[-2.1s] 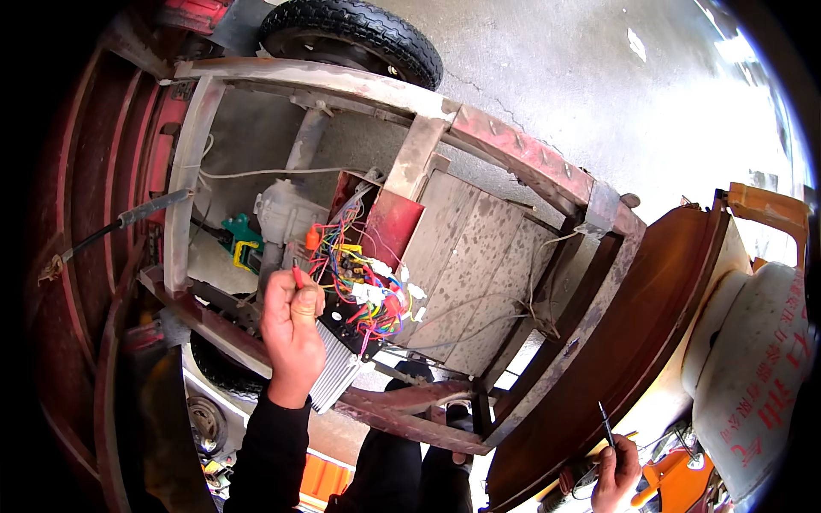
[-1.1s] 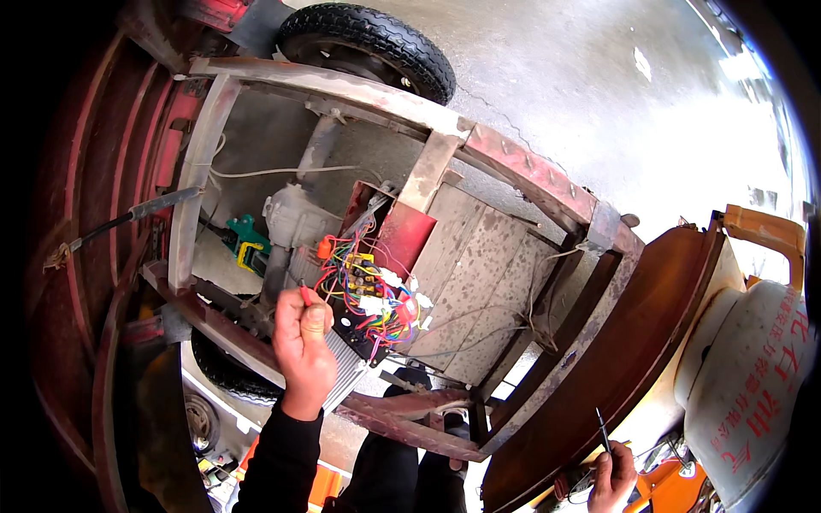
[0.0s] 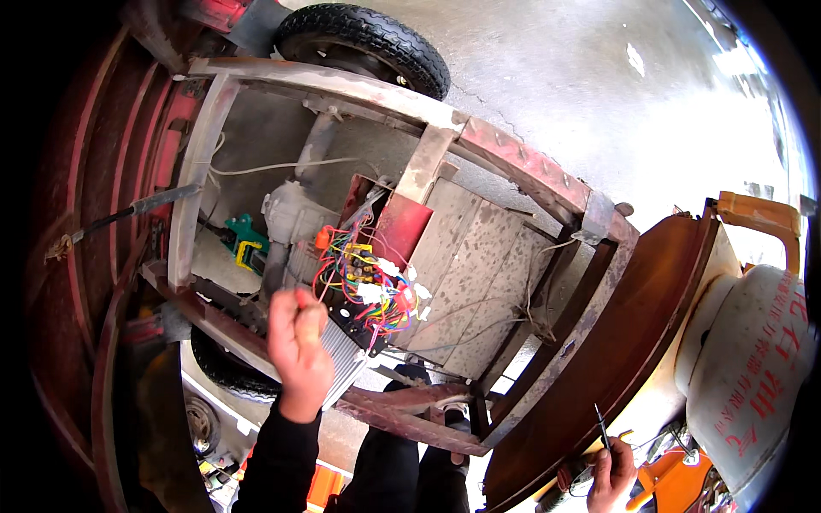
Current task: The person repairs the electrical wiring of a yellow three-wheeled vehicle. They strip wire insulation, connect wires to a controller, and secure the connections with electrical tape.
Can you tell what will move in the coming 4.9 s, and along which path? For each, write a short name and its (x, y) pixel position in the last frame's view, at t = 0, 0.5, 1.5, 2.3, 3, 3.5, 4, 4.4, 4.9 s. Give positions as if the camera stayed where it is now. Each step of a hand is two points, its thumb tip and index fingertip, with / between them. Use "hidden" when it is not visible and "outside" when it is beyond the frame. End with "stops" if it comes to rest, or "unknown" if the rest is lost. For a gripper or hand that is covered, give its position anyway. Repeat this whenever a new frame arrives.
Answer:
thin red wire with red end sleeve: (325, 287) (323, 296) (373, 407) outside outside outside outside outside outside
black multimeter probe: (604, 433) (602, 434) (601, 475) (611, 465) stops
left hand: (314, 301)/(314, 301) (303, 321)/(305, 324) (244, 454)/(257, 466) outside outside outside outside outside (520, 512)/(531, 511)
right hand: (612, 446)/(611, 433) (609, 449)/(608, 436) (602, 493)/(602, 479) outside/(615, 503) outside outside outside outside outside

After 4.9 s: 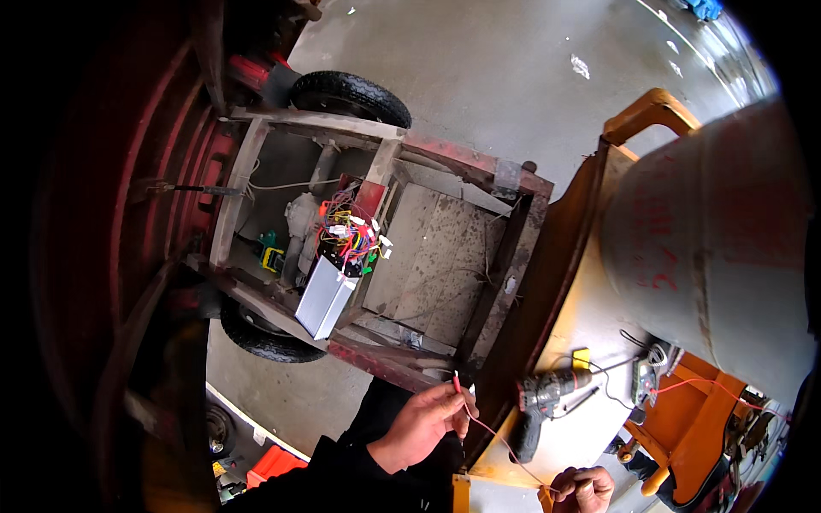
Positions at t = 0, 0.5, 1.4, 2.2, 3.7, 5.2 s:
thin red wire with red end sleeve: (503, 442) (437, 369) (427, 364) (405, 341) (411, 339) (445, 299)
black tape-wrapped wiring harness: (351, 189) (351, 189) (355, 185) (364, 181) (369, 182) (341, 181)
left hand: (457, 397)/(471, 402) (400, 342)/(409, 351) (363, 182)/(350, 182) (372, 173)/(365, 178) (366, 175)/(370, 178) (354, 171)/(359, 173)
right hand: (589, 482)/(577, 477) (538, 391)/(522, 391) (455, 368)/(445, 368) (426, 347)/(419, 347) (429, 345)/(422, 345) (511, 309)/(477, 320)

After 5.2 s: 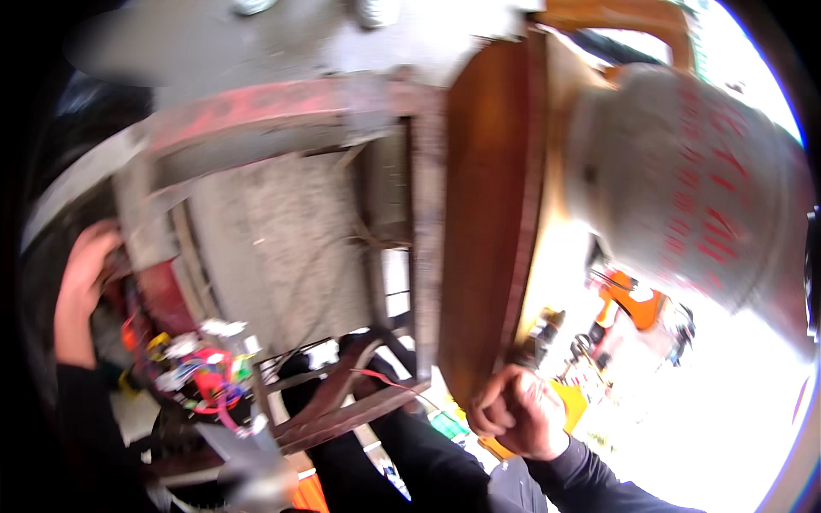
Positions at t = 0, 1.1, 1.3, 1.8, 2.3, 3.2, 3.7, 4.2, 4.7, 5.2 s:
black tape-wrapped wiring harness: (118, 263) (153, 223) (166, 219) (148, 224) (134, 268) (139, 260) (137, 253) (137, 262) (128, 275) (132, 272)
left hand: (123, 227)/(132, 219) (137, 222)/(140, 211) (139, 227)/(139, 206) (150, 240)/(149, 222) (147, 286)/(142, 269) (133, 263)/(145, 257) (141, 275)/(129, 255) (136, 282)/(146, 263) (130, 265)/(137, 262) (133, 256)/(135, 260)
right hand: (534, 384)/(491, 409) (534, 392)/(526, 402) (355, 365)/(350, 361) (117, 233)/(102, 228) (134, 236)/(132, 244) (136, 242)/(143, 236) (138, 227)/(141, 223) (166, 227)/(153, 223) (120, 259)/(126, 255) (124, 257)/(126, 249)

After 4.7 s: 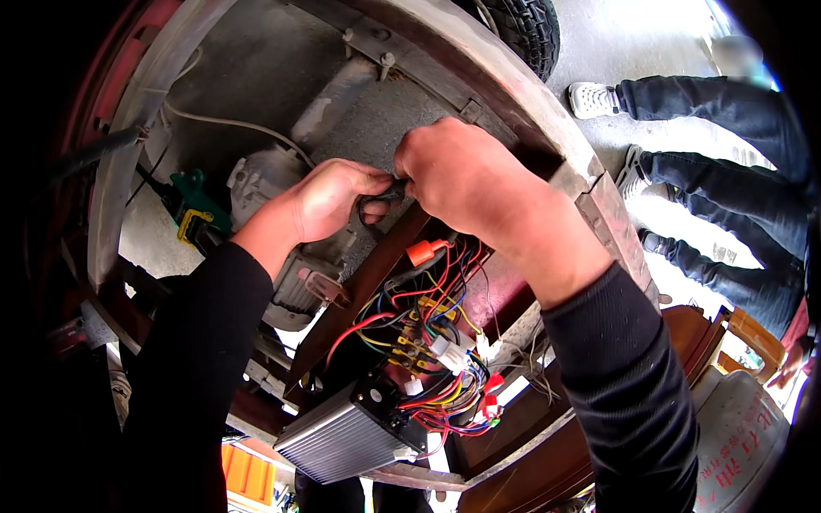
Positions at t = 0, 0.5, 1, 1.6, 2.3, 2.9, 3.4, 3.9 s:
black tape-wrapped wiring harness: (391, 191) (387, 192) (398, 191) (378, 194) (375, 194) (390, 194) (396, 204) (389, 190)
left hand: (388, 182)/(398, 191) (393, 178)/(394, 184) (400, 173)/(407, 188) (401, 175)/(403, 186) (403, 175)/(392, 182) (395, 177)/(409, 186) (370, 236)/(393, 207) (360, 199)/(384, 175)
right hand: (419, 176)/(418, 179) (408, 175)/(411, 170) (417, 163)/(415, 161) (393, 183)/(392, 182) (393, 173)/(394, 175) (420, 181)/(420, 176) (440, 133)/(440, 144) (391, 148)/(402, 151)

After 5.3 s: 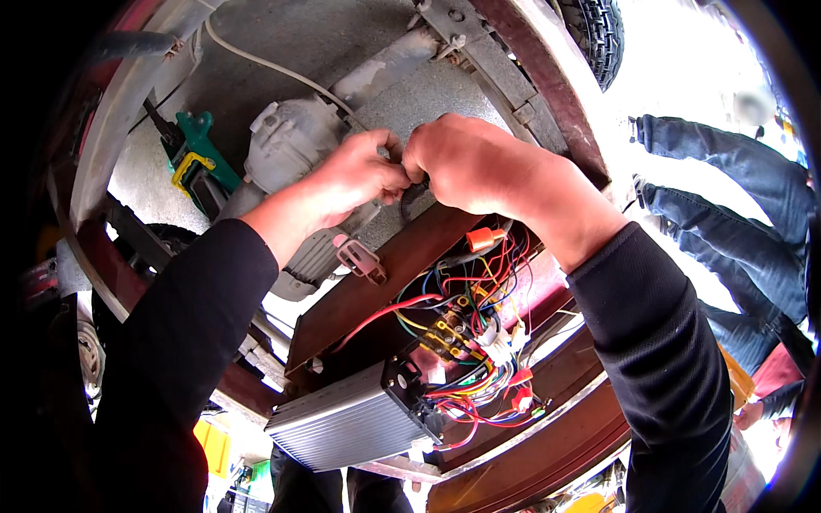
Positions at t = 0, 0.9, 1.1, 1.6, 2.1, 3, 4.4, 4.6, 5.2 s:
black tape-wrapped wiring harness: (413, 187) (413, 178) (417, 174) (427, 176) (430, 173) (425, 169) (429, 165) (424, 165) (432, 170)
left hand: (410, 179)/(404, 165) (412, 169)/(396, 158) (411, 165)/(394, 153) (404, 172)/(409, 165) (406, 193)/(414, 178) (425, 180)/(428, 183) (399, 190)/(410, 181) (395, 193)/(408, 183) (409, 181)/(412, 183)
right hand: (450, 175)/(426, 176) (421, 179)/(454, 172) (435, 189)/(443, 174) (444, 189)/(427, 160) (444, 187)/(425, 150) (444, 174)/(436, 151) (480, 424)/(484, 412) (472, 428)/(476, 415) (516, 241)/(507, 203)

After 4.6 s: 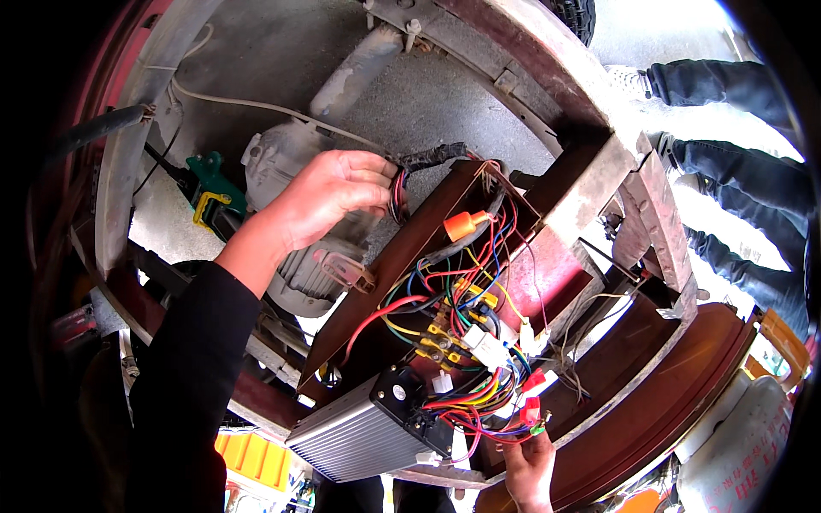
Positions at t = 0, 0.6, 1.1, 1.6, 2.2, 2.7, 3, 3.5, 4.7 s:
black tape-wrapped wiring harness: (413, 162) (424, 165) (421, 157) (417, 160) (413, 158) (431, 142) (421, 146) (420, 148) (415, 153)
left hand: (387, 195)/(401, 183) (402, 181)/(407, 182) (408, 184)/(407, 177) (398, 182)/(393, 171) (396, 171)/(387, 157) (413, 156)/(409, 147) (403, 155)/(405, 149) (412, 185)/(423, 178) (403, 169)/(398, 163)
right hand: (508, 434)/(512, 420) (481, 225)/(459, 181) (443, 156)/(429, 149) (436, 161)/(429, 152) (428, 165)/(429, 145) (441, 146)/(441, 133) (436, 149)/(437, 135) (435, 147)/(436, 132) (435, 158)/(414, 148)

